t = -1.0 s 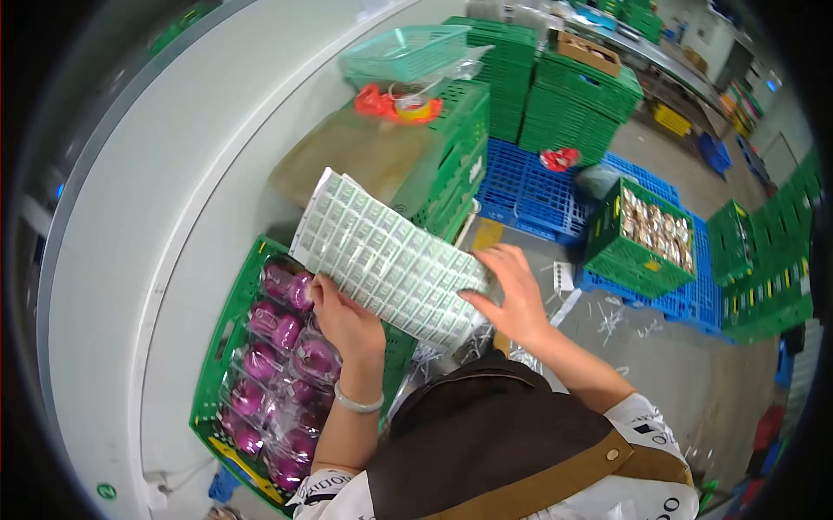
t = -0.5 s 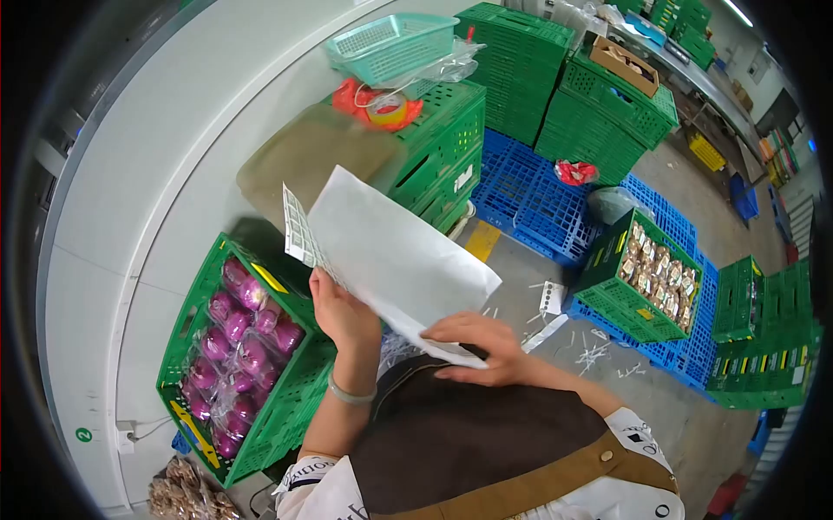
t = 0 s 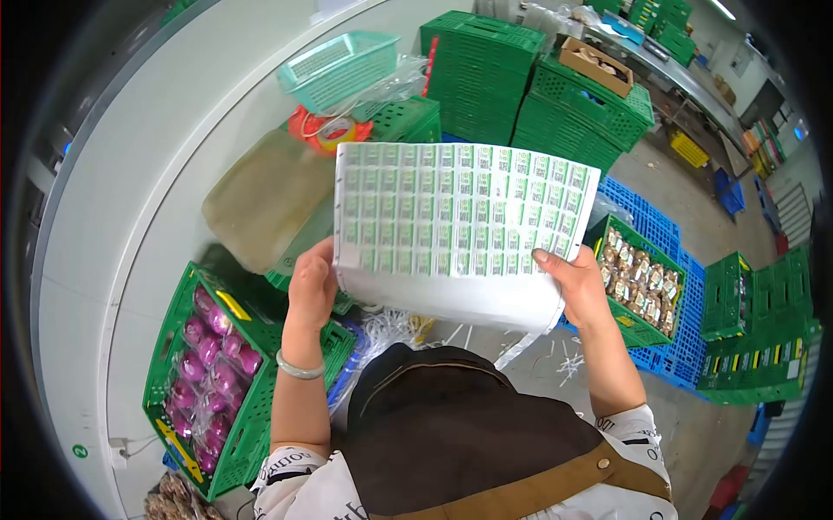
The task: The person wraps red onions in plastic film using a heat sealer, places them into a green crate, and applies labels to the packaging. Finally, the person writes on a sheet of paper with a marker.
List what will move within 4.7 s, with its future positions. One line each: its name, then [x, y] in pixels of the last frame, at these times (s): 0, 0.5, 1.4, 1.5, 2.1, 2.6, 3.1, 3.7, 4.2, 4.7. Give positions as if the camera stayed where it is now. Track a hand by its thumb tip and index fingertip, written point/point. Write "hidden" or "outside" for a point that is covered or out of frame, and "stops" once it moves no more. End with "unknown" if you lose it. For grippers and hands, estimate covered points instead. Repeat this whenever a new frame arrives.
white sheet of green labels: [458, 234] [446, 286] [374, 145] [374, 145] [300, 201] [302, 209] [302, 208] [296, 212] [291, 202] [304, 227]
black marker pen: hidden hidden hidden hidden hidden hidden hidden [437, 200] [399, 179] [290, 172]
small black marker cap: hidden hidden hidden hidden hidden hidden hidden hidden [389, 208] [274, 195]
left hand: [322, 254]/[354, 235] [361, 219]/[367, 213] [295, 150]/[293, 141] [292, 150]/[290, 141] [268, 248]/[270, 225] [375, 269]/[373, 258] [299, 220]/[290, 206] [288, 236]/[286, 211] [272, 226]/[275, 206] [263, 212]/[260, 201]
right hand: [537, 258]/[528, 238] [551, 266]/[541, 247] [465, 161]/[469, 158] [458, 168]/[459, 140] [470, 257]/[461, 258] [429, 258]/[423, 267] [450, 263]/[440, 264] [428, 198]/[429, 201] [386, 189]/[389, 195] [285, 185]/[283, 181]

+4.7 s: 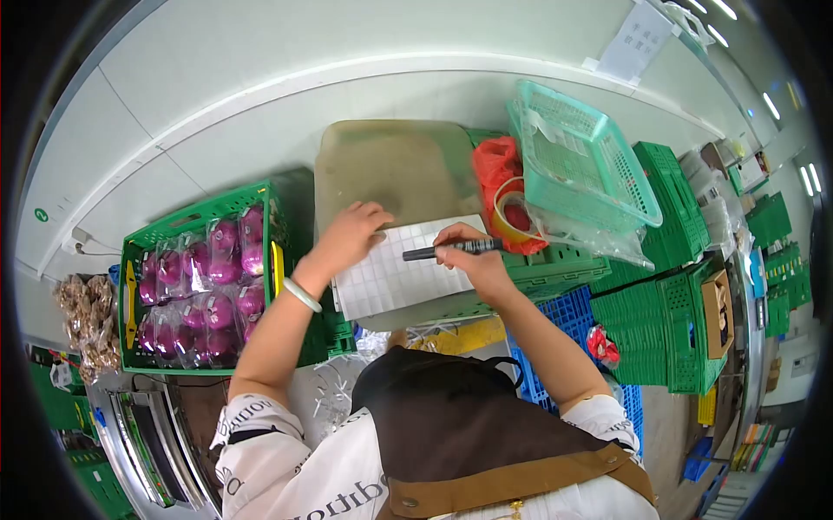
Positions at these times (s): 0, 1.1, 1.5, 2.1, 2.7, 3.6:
black marker pen: [454, 248] [440, 244] [441, 251] [442, 249] [445, 249] [422, 268]
small black marker cap: [418, 253] [403, 299] [401, 298] [402, 300] [400, 294] [396, 285]
left hand: [386, 235]/[393, 221] [401, 307]/[391, 301] [399, 307]/[386, 305] [398, 308]/[385, 305] [397, 303]/[386, 301] [396, 294]/[393, 285]
right hand: [439, 258]/[439, 247] [420, 253]/[419, 244] [422, 263]/[422, 259] [424, 255]/[423, 251] [427, 259]/[429, 259] [398, 279]/[410, 283]

